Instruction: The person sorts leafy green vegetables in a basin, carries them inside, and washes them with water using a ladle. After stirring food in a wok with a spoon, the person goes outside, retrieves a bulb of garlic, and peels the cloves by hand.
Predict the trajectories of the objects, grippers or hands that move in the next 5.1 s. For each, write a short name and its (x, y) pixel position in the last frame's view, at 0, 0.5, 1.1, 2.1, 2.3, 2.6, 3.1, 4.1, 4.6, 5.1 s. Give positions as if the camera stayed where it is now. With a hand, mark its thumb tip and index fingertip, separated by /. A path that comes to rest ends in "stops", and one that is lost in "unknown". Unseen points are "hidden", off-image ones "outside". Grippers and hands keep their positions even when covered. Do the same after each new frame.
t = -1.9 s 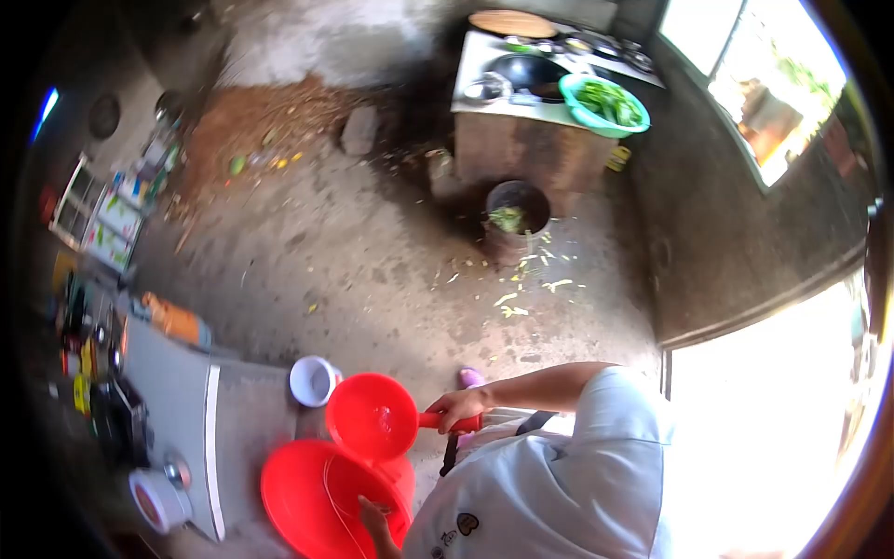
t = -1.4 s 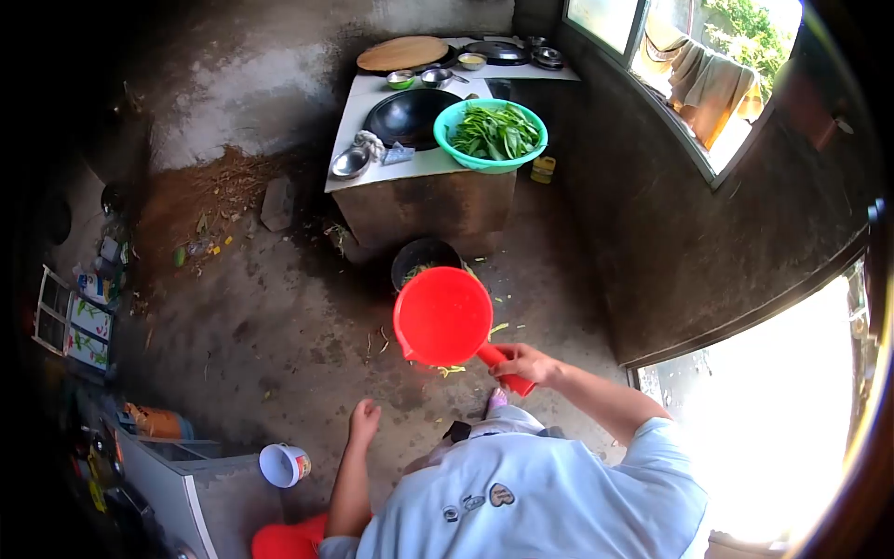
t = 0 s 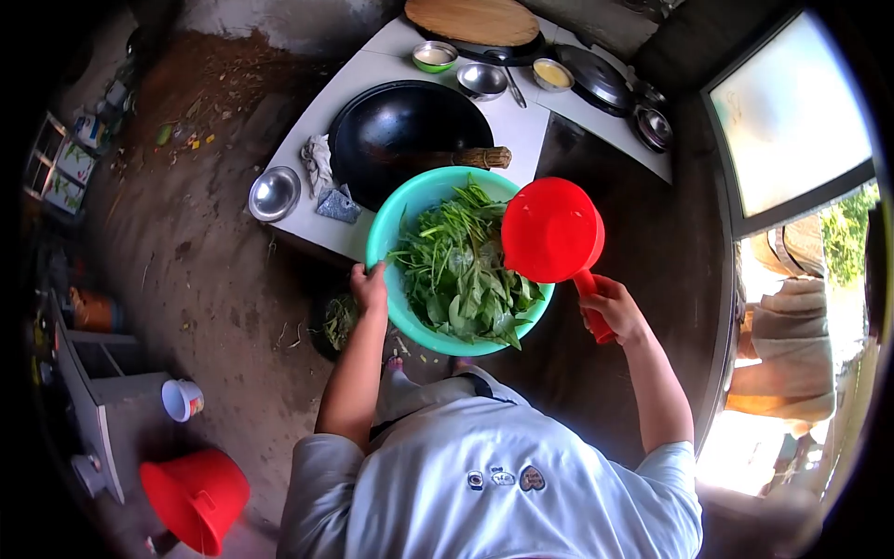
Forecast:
red plastic water ladle: (555, 233) (562, 178) (582, 188) (116, 357) (88, 367) (64, 384) (53, 385) (109, 483) (139, 522) (141, 522)
green basin of leafy vegetables: (460, 261) (470, 259) (471, 258) (170, 427) (143, 430) (117, 438) (98, 429) (78, 418) stops
left hand: (381, 261)/(376, 267) (394, 273)/(387, 281) (394, 273)/(387, 278) (159, 469)/(167, 474) (142, 478)/(151, 483) (123, 484)/(131, 489) (105, 471)/(110, 473) (142, 522)/(145, 534) (144, 543)/(141, 546) (138, 537)/(148, 547)
right hand: (584, 301)/(581, 286) (606, 252)/(607, 213) (568, 253)/(568, 245) (161, 400)/(161, 394) (120, 395)/(120, 391) (84, 395)/(85, 394) (67, 395)/(68, 393) (103, 468)/(105, 466) (136, 513)/(136, 509) (142, 516)/(140, 513)

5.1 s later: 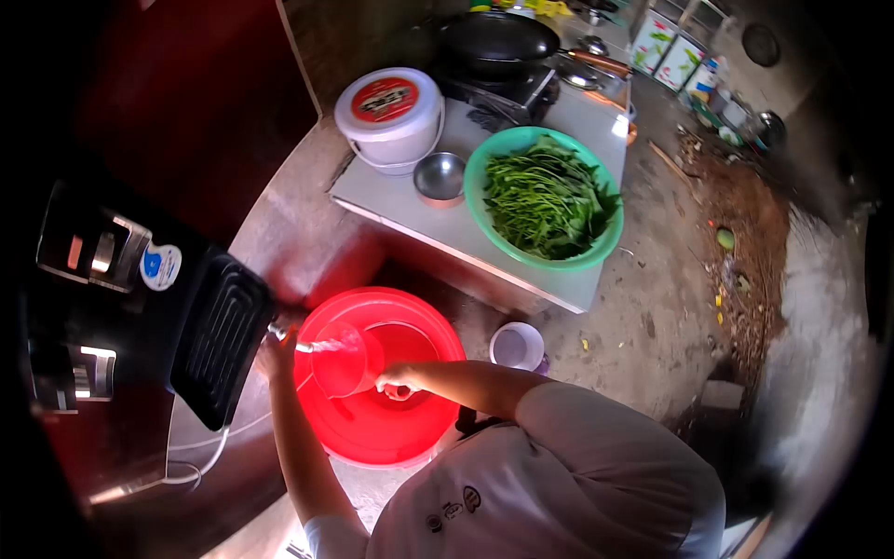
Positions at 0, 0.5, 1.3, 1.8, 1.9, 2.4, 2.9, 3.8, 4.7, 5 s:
left hand: (295, 329)/(276, 342) (297, 357)/(304, 356) (319, 348)/(321, 344) (325, 362)/(321, 361) (309, 364)/(306, 361) (292, 335)/(283, 330) (295, 330)/(287, 325) (296, 329)/(287, 329) (297, 330)/(288, 323) (297, 328)/(287, 320)

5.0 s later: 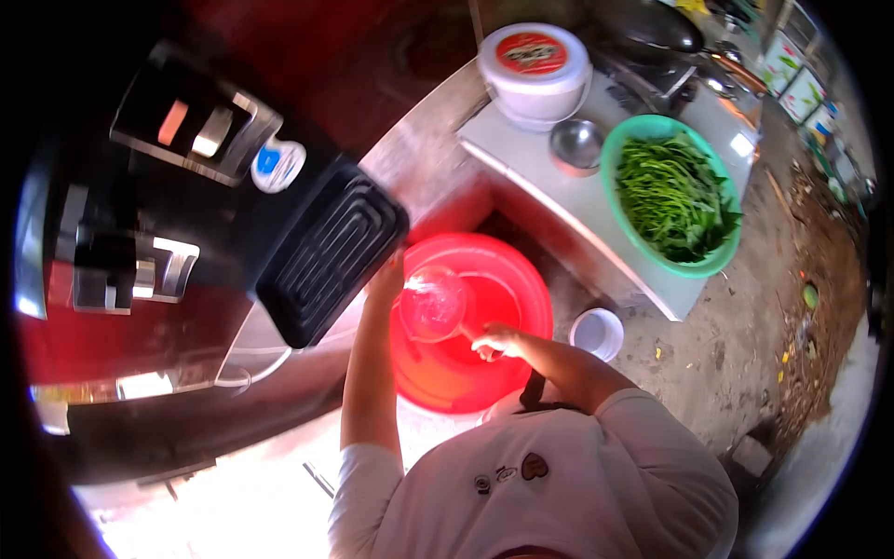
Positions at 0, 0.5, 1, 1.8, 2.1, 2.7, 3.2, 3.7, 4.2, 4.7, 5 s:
red plastic water ladle: (434, 305) (433, 304) (432, 304) (432, 304) (433, 304) (438, 302) (501, 301) (706, 229) (757, 196) (753, 175) (748, 163)
left hand: (402, 259)/(391, 249) (408, 243)/(379, 236) (402, 248)/(378, 242) (400, 250)/(375, 243) (402, 251)/(374, 242) (402, 286)/(393, 262) (392, 314)/(374, 300) (541, 295)/(524, 274) (673, 245)/(658, 221) (672, 247)/(658, 229) (672, 247)/(658, 231)
right hand: (471, 347)/(474, 344) (472, 345)/(473, 342) (470, 346)/(470, 341) (472, 347)/(471, 341) (472, 347)/(473, 342) (476, 346)/(474, 340) (548, 361)/(537, 348) (732, 318)/(723, 303) (782, 254)/(779, 252) (781, 238)/(777, 230) (777, 233)/(772, 211)

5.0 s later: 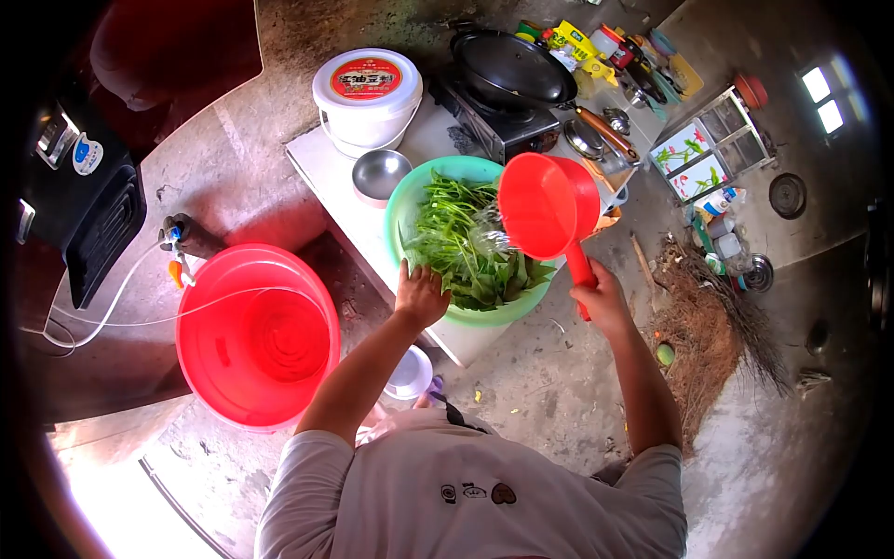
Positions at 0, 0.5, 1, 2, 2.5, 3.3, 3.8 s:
red plastic water ladle: (549, 210) (524, 212) (272, 299) (224, 305) stops
left hand: (448, 291)/(437, 272) (445, 297)/(435, 287) (221, 299)/(199, 276) (196, 251)/(183, 264) (196, 253)/(180, 263) stops
right hand: (574, 289)/(575, 265) (567, 299)/(581, 262) (326, 369)/(326, 362) (237, 349)/(239, 345) (242, 347)/(246, 343) stops

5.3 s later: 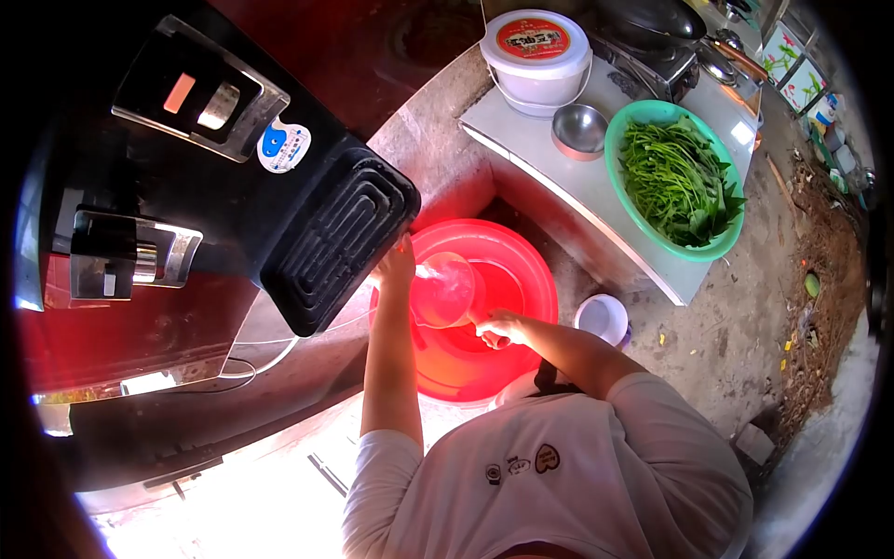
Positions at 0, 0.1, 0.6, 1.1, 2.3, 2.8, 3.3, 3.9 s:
red plastic water ladle: (447, 291) (446, 291) (447, 290) (449, 289) (445, 286) (444, 286) (443, 285) (662, 258)
left hand: (409, 234)/(380, 239) (409, 234)/(380, 238) (404, 235)/(378, 242) (405, 235)/(378, 242) (404, 235)/(379, 241) (407, 242)/(379, 240) (401, 278)/(392, 251) (523, 294)/(506, 271)
right hand: (477, 332)/(480, 332) (477, 332)/(480, 332) (477, 332)/(479, 331) (478, 331)/(481, 330) (480, 329)/(481, 330) (477, 330)/(480, 329) (485, 330)/(488, 330) (705, 340)/(694, 331)

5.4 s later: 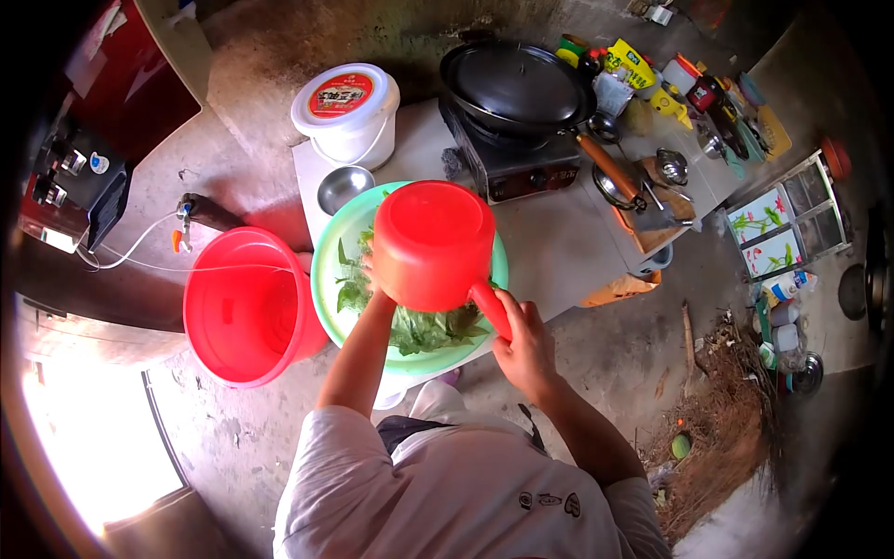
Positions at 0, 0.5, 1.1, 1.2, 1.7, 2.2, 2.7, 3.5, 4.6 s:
red plastic water ladle: (436, 249) (590, 274) (722, 329) (728, 304) (701, 193) (684, 151) (684, 153) (684, 153) hidden
stainless steel mixing bowl: hidden hidden (711, 143) (711, 143) (711, 143) (711, 143) (711, 143) (730, 249) (571, 461)
pair of dark chopsticks: hidden hidden (721, 147) (721, 147) (721, 147) (720, 140) (738, 151) (687, 153) hidden
left hand: (412, 250)/(372, 242) (373, 257)/(369, 243) (624, 253)/(619, 253) (667, 263)/(665, 269) (721, 214)/(719, 217) (717, 158)/(712, 159) (714, 148)/(711, 151) (742, 275)/(736, 271) (600, 482)/(593, 480)
right hand: (505, 337)/(508, 291) (634, 358)/(627, 325) (726, 346)/(722, 347) (735, 324)/(730, 324) (742, 236)/(735, 232) (731, 158)/(731, 154) (743, 157)/(742, 154) (710, 172)/(705, 163) (516, 367)/(510, 371)

